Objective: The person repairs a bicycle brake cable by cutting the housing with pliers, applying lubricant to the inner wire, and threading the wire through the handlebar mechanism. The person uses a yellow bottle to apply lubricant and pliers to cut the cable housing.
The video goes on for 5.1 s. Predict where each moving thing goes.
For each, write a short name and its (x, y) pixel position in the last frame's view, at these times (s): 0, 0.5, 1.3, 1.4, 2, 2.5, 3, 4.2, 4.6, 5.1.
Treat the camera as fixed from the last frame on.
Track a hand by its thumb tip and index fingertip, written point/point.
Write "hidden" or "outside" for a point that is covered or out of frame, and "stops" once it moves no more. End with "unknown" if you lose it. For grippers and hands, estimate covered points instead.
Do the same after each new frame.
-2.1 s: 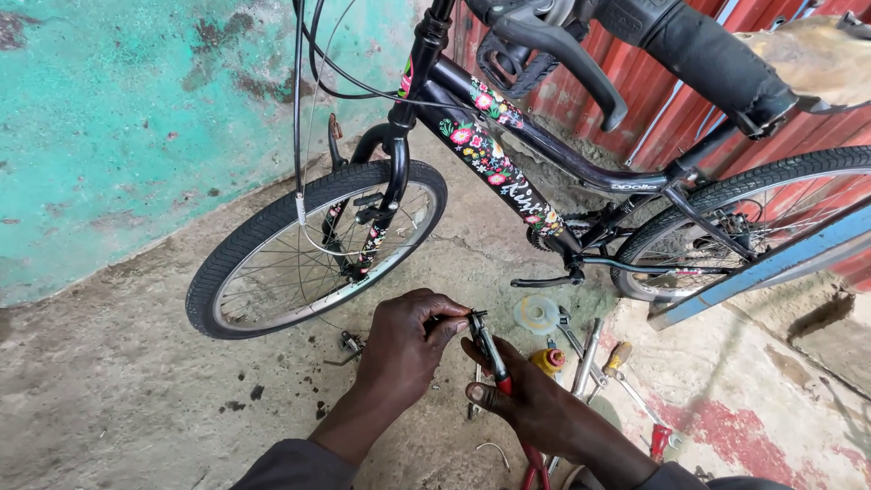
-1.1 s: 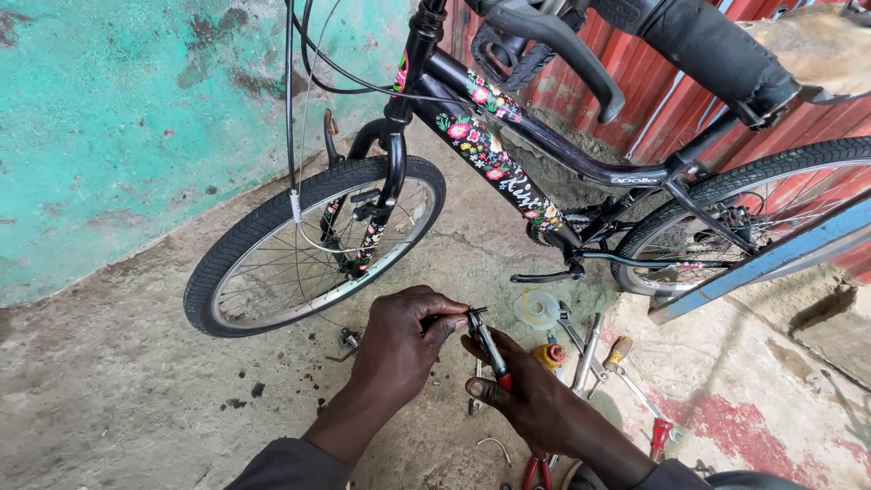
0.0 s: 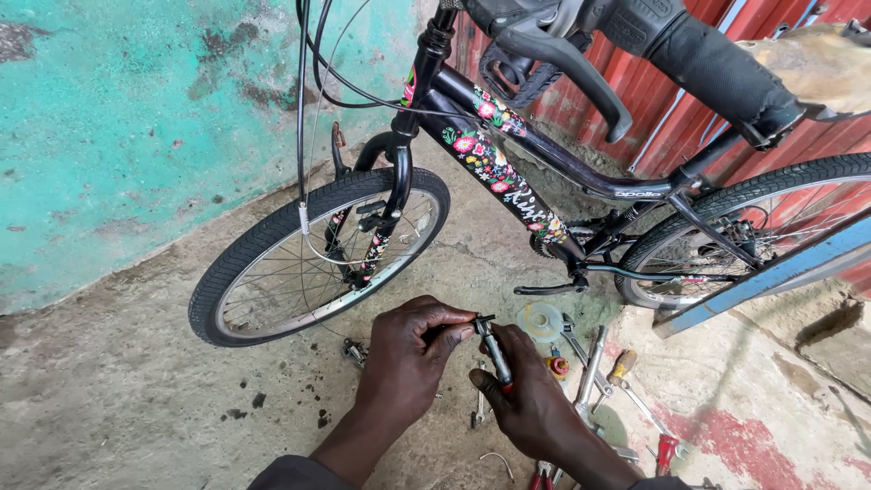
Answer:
red-handled cable cutters: (498, 363) (502, 362) (498, 369) (499, 369) (499, 364) (497, 359) (493, 358) (515, 352) (524, 347) (513, 344)
black cable housing: (471, 321) (473, 320) (477, 327) (478, 327) (475, 323) (460, 312) (464, 313) (439, 390) (459, 389) (448, 385)
left hand: (467, 334)/(475, 324) (466, 336)/(471, 322) (470, 340)/(478, 332) (469, 341)/(478, 332) (470, 338)/(476, 329) (460, 331)/(464, 317) (462, 331)/(467, 321) (468, 328)/(474, 321) (462, 326)/(468, 319) (456, 320)/(460, 314)
right hand: (474, 376)/(487, 331) (499, 378)/(489, 326) (466, 389)/(475, 335) (468, 392)/(483, 335) (469, 378)/(482, 379) (486, 382)/(485, 343) (499, 384)/(479, 341) (500, 352)/(502, 340) (496, 347)/(506, 358) (536, 328)/(479, 369)

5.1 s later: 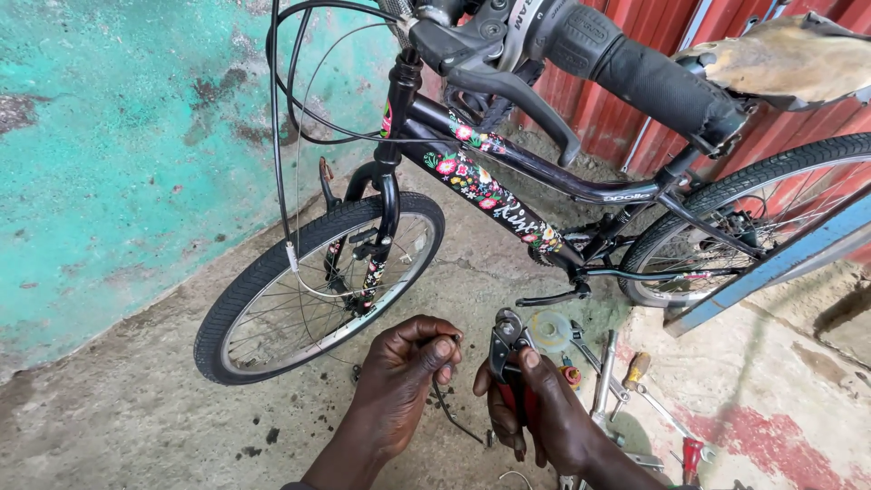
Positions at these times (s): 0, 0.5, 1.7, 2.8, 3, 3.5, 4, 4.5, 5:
red-handled cable cutters: (512, 365) (509, 364) (518, 370) (514, 378) (515, 378) (515, 381) (515, 382) (509, 379) (498, 370)
black cable housing: (448, 412) (443, 415) (435, 440) (439, 465) (441, 465) (443, 463) (440, 461) (439, 457) (433, 449)
left hand: (451, 345)/(456, 338) (452, 345)/(456, 338) (470, 365)/(473, 357) (467, 369)/(467, 366) (467, 370)/(467, 365) (466, 365)/(468, 359) (469, 364)/(471, 359) (465, 360)/(461, 356) (458, 349)/(457, 346)
right hand: (532, 347)/(481, 392) (499, 360)/(489, 382) (532, 381)/(530, 359) (537, 395)/(519, 352) (533, 393)/(521, 349) (498, 401)/(518, 356) (507, 395)/(507, 341) (499, 390)/(513, 373) (477, 386)/(497, 391)

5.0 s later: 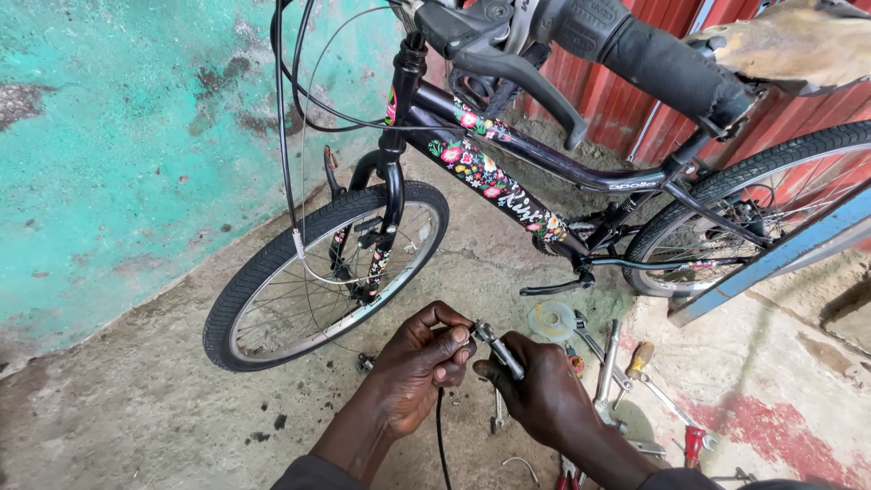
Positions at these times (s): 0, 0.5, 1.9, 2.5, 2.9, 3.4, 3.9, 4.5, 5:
red-handled cable cutters: (504, 354) (526, 353) (494, 439) (418, 452) stops
black cable housing: (440, 429) (460, 427) (410, 422) (445, 382) (514, 316) (502, 348) (526, 341) (488, 342) (493, 312)
left hand: (465, 332)/(463, 329) (463, 342)/(459, 336) (438, 299)/(448, 288) (422, 271)/(432, 267) (432, 318)/(442, 323) (430, 297)/(457, 318) (506, 350)/(506, 385) (450, 305)/(465, 337) (421, 278)/(470, 301)
right hand: (483, 369)/(503, 375) (491, 372)/(492, 367) (496, 463)/(504, 434) (489, 408)/(495, 431) (554, 333)/(563, 353) (567, 356)/(566, 377) (548, 343)/(556, 346) (532, 351)/(529, 359) (540, 322)/(541, 325)

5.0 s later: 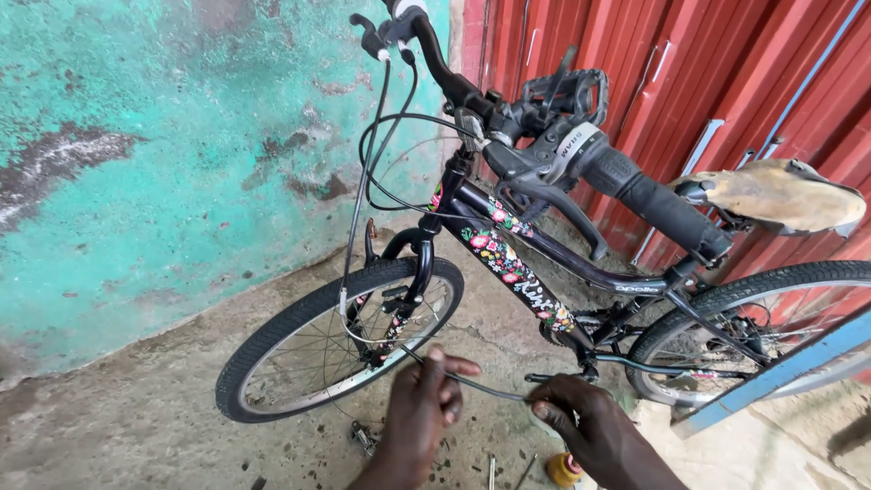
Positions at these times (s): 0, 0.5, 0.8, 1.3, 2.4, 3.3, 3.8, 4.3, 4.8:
black cable housing: (497, 392) (526, 408) (557, 410) (502, 445) (498, 446) (499, 460) (488, 452) (499, 455) outside
yellow lubricant bottle with red cap: (563, 468) (563, 468) (563, 468) (563, 468) (563, 468) (563, 468) (555, 461) (495, 385) (489, 422)
left hand: (437, 351)/(477, 379) (473, 395)/(507, 435) (454, 393)/(469, 405) (431, 392)/(444, 403) (449, 371)/(459, 389) (444, 356)/(454, 373) (435, 366)/(447, 380) (445, 364)/(469, 363) (480, 402)/(481, 365)
right hand: (539, 407)/(539, 411) (552, 403)/(539, 411) (531, 420)/(513, 426) (518, 423)/(496, 430) outside outside (555, 482)/(582, 478) (504, 405)/(526, 363) (513, 446)/(511, 394)

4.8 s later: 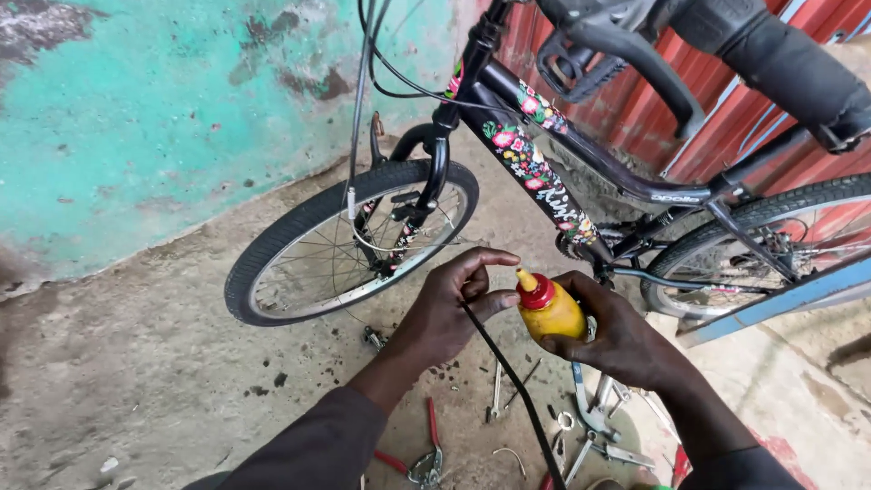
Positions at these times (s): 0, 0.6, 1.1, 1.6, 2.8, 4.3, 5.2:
black cable housing: (521, 388) (542, 410) (553, 409) (544, 397) (556, 398) (535, 390) (561, 364)
yellow lubricant bottle with red cap: (550, 310) (640, 342) (613, 338) (547, 309) (574, 287) (565, 291) (655, 200)
left hand: (516, 301)/(517, 265) (528, 327)/(540, 305) (528, 319)/(525, 311) (498, 289)/(488, 303) (484, 272)/(520, 310) (513, 291)/(519, 317) (548, 281)/(558, 287)
right hand: (544, 344)/(542, 296) (574, 375)/(542, 338) (560, 375)/(533, 330) (520, 346)/(547, 299) (527, 317)/(576, 290) (531, 321)/(567, 292) (695, 203)/(655, 191)

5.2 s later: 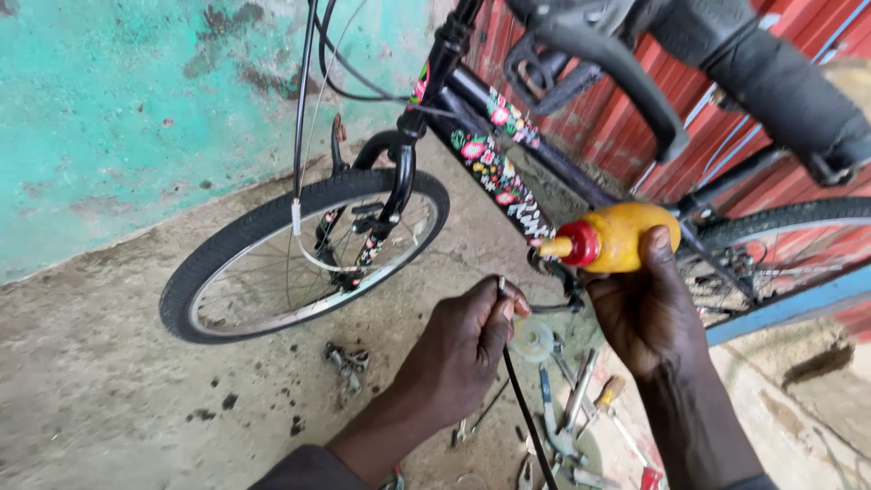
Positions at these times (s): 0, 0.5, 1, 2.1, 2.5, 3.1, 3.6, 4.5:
black cable housing: (521, 402) (531, 401) (534, 409) (532, 412) (533, 412) (532, 412) (532, 414) (465, 428)
yellow lubricant bottle with red cap: (619, 240) (656, 224) (653, 222) (651, 223) (652, 224) (653, 223) (653, 223) (629, 256)
left hand: (510, 309)/(521, 316) (532, 311)/(534, 322) (535, 324)/(536, 326) (538, 326)/(538, 331) (540, 325)/(539, 332) (540, 326)/(538, 334) (541, 327)/(540, 335) (441, 280)/(453, 290)
right hand: (664, 231)/(624, 215) (698, 200)/(659, 191) (683, 209)/(659, 186) (683, 210)/(658, 190) (684, 211)/(662, 187) (687, 209)/(659, 191) (686, 210)/(663, 188) (675, 251)/(646, 232)

